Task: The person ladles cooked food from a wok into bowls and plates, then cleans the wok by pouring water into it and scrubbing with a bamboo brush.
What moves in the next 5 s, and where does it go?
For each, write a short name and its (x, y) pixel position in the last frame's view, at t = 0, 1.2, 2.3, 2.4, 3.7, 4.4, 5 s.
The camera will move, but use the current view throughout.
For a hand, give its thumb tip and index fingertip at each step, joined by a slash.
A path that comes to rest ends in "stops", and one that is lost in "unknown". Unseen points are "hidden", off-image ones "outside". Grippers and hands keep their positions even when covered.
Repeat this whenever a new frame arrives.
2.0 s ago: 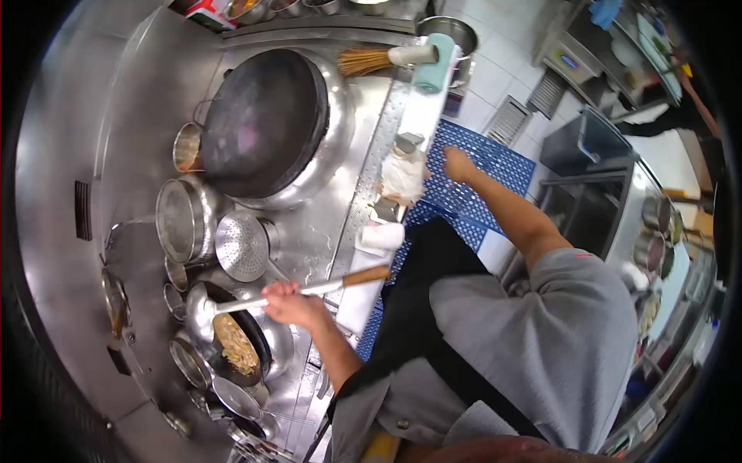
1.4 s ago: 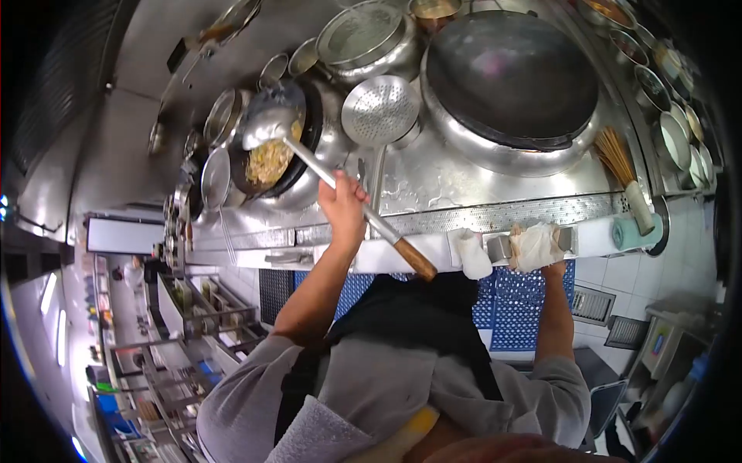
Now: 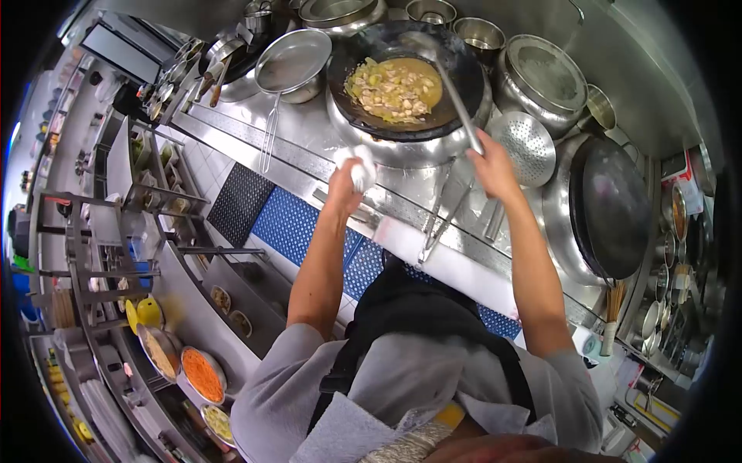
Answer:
black wok: (403, 79) (379, 123) (350, 155) (357, 159) (372, 193) (391, 213) (385, 191)
long steel ladle with wooden grip: (459, 106) (442, 151) (438, 138) (443, 141) (323, 306) (308, 302) (430, 150)
folded white cloth: (359, 169) (370, 224) (416, 218) (426, 226) (453, 281) (463, 290) (457, 283)
stir-fried meat and vegetables: (394, 90) (371, 143) (359, 166) (365, 171) (363, 222) (392, 236) (384, 227)
left hand: (357, 156)/(368, 155) (371, 215)/(370, 207) (411, 204)/(401, 211) (424, 216)/(415, 221) (446, 274)/(431, 267) (461, 287)/(446, 282) (458, 271)/(447, 269)
right hand: (471, 152)/(476, 133) (489, 214)/(484, 176) (485, 119)/(474, 138) (490, 119)/(476, 142) (402, 281)/(365, 283) (401, 291)/(354, 277) (509, 161)/(472, 140)

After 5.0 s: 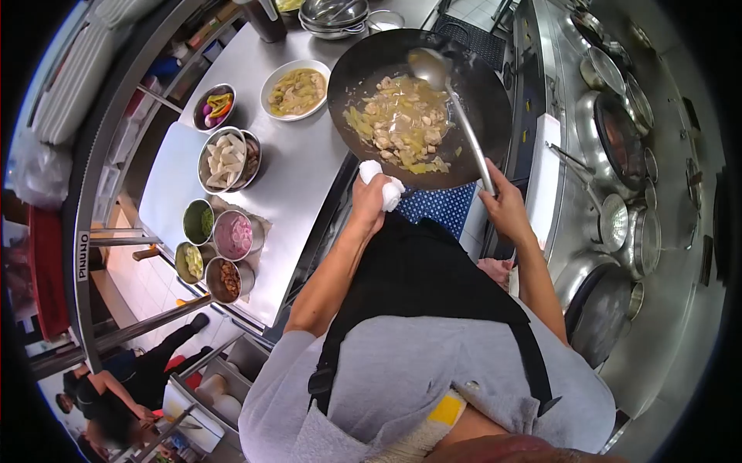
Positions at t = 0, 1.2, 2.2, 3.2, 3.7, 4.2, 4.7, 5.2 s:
black wok: (420, 109) (427, 119) (422, 124) (417, 121) (430, 113) (445, 113) (439, 130) (422, 126)
long steel ladle with wooden grip: (466, 130) (455, 178) (333, 118) (471, 131) (469, 174) (464, 190) (471, 179) (364, 107)
folded white cloth: (381, 184) (387, 188) (378, 195) (374, 192) (383, 178) (414, 167) (384, 194) (379, 196)
stir-fried meat and vegetables: (401, 122) (410, 131) (280, 88) (291, 92) stops
left hand: (388, 178)/(387, 171) (392, 182)/(391, 174) (384, 191)/(387, 178) (379, 189)/(379, 181) (390, 171)/(389, 166) (420, 162)/(412, 156) (391, 188)/(393, 182) (385, 190)/(385, 184)
right hand: (486, 195)/(490, 160) (495, 217)/(476, 204) (361, 157)/(358, 133) (484, 197)/(487, 165) (496, 247)/(499, 212) (482, 243)/(477, 220) (499, 224)/(486, 205) (407, 156)/(397, 129)

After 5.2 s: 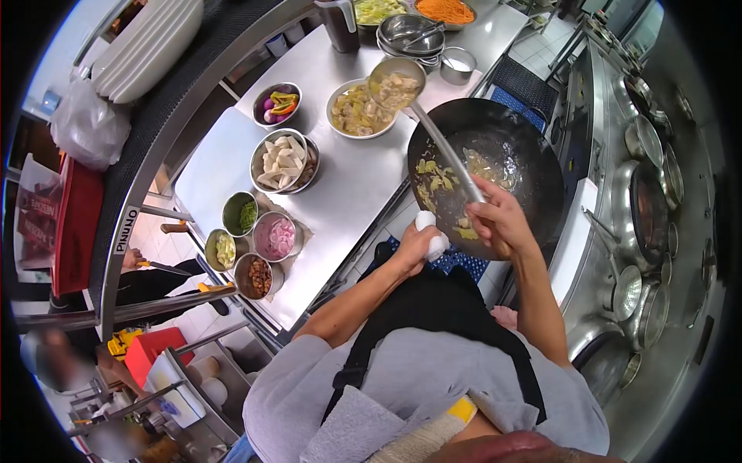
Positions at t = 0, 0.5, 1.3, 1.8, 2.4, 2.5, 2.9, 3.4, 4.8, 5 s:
black wok: (486, 177) (483, 173) (493, 156) (450, 108) (325, 83) (313, 85) (292, 90) (283, 89) (278, 82) (278, 83)
long steel ladle with wooden grip: (444, 150) (407, 136) (502, 187) (489, 153) (390, 101) (389, 114) (380, 78) (408, 98) (366, 119) (398, 121)
folded white cloth: (431, 234) (429, 230) (435, 209) (394, 184) (308, 172) (299, 171) (289, 173) (281, 168) (293, 149) (293, 149)
left hand: (439, 230)/(439, 224) (435, 228)/(436, 218) (443, 205)/(442, 198) (400, 178)/(398, 171) (312, 162)/(307, 158) (302, 162)/(297, 157) (290, 164)/(283, 158) (281, 156)/(273, 154) (290, 142)/(275, 143) (290, 141)/(275, 141)
right hand: (474, 208)/(468, 178) (437, 191)/(435, 157) (510, 263)/(519, 229) (537, 233)/(534, 200) (464, 163)/(446, 132) (459, 168)/(441, 139) (441, 135)/(423, 104) (480, 148)/(464, 120) (434, 156)/(417, 133) (467, 158)/(449, 137)

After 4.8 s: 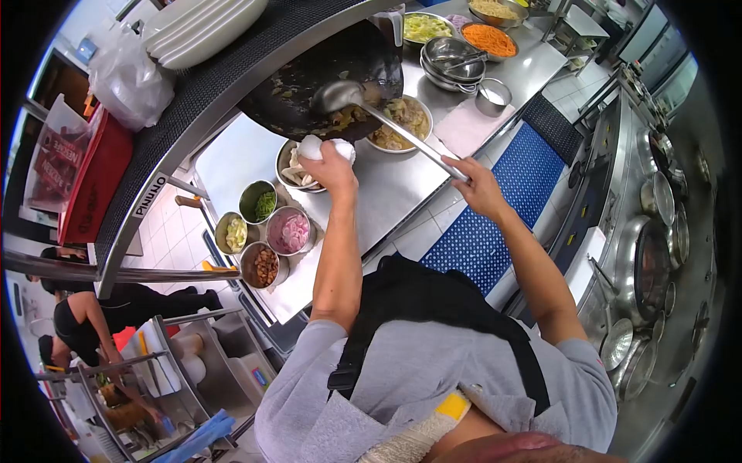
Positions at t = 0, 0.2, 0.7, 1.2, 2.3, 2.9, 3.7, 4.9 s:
black wok: (323, 81) (324, 82) (318, 83) (331, 80) (325, 83) (309, 88) (326, 132) (612, 213)
long steel ladle with wooden grip: (402, 134) (432, 142) (462, 127) (361, 130) (410, 114) (452, 129) (383, 176) (514, 338)
folded white cloth: (326, 149) (325, 150) (321, 146) (315, 151) (323, 151) (312, 147) (287, 196) (580, 191)
left hand: (325, 142)/(309, 139) (325, 141)/(310, 138) (322, 140)/(303, 140) (317, 144)/(308, 141) (325, 142)/(309, 139) (312, 140)/(296, 139) (290, 189)/(294, 184) (588, 184)/(587, 194)
right hand: (460, 183)/(448, 157) (490, 190)/(477, 166) (518, 175)/(506, 150) (432, 180)/(417, 154) (459, 162)/(450, 137) (507, 174)/(497, 150) (376, 268)/(389, 251) (469, 322)/(472, 323)

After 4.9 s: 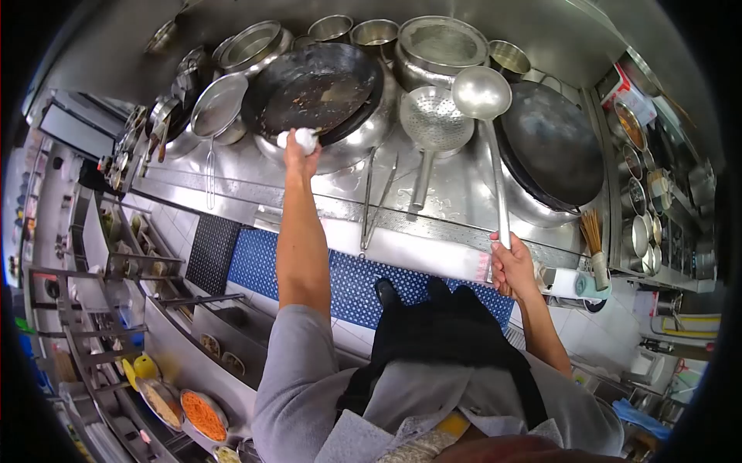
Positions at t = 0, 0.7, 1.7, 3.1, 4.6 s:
long steel ladle with wooden grip: (496, 179) (492, 101) (493, 89) (456, 63) (430, 56)
folded white cloth: (299, 140) (441, 245) (457, 245) (452, 263) (452, 263)
left hand: (289, 132)/(299, 130) (431, 237)/(433, 226) (467, 249)/(455, 233) (319, 137)/(314, 138) (322, 225)/(333, 220)
right hand: (495, 244)/(493, 239) (498, 140)/(499, 143) (505, 125)/(506, 111) (463, 93)/(465, 86) (441, 64)/(444, 67)

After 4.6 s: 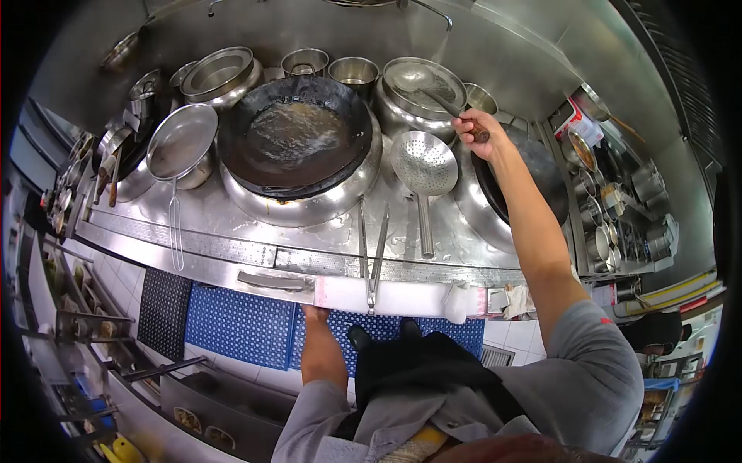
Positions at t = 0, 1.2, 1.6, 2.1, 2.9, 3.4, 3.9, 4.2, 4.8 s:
long steel ladle with wooden grip: (443, 104) (420, 131) (578, 187) (580, 243) (572, 241) stops
bamboo wok brush: (568, 256) (568, 256) (568, 256) (568, 256) (450, 154) (293, 137) (267, 119) (281, 161) (341, 110)
left hand: (305, 281)/(315, 275) (349, 272)/(347, 263) (362, 300)/(359, 295) (424, 270)/(417, 263) (284, 230)/(279, 219) (295, 189)/(285, 197) (296, 187)/(284, 200) (286, 187)/(277, 193) (290, 187)/(280, 196)
right hand: (462, 115)/(464, 118) (471, 192)/(464, 165) (587, 236)/(591, 219) (586, 284)/(590, 268) (479, 196)/(484, 171) (316, 139)/(313, 130) (277, 142)/(281, 127) (309, 161)/(304, 146) (351, 117)/(349, 108)

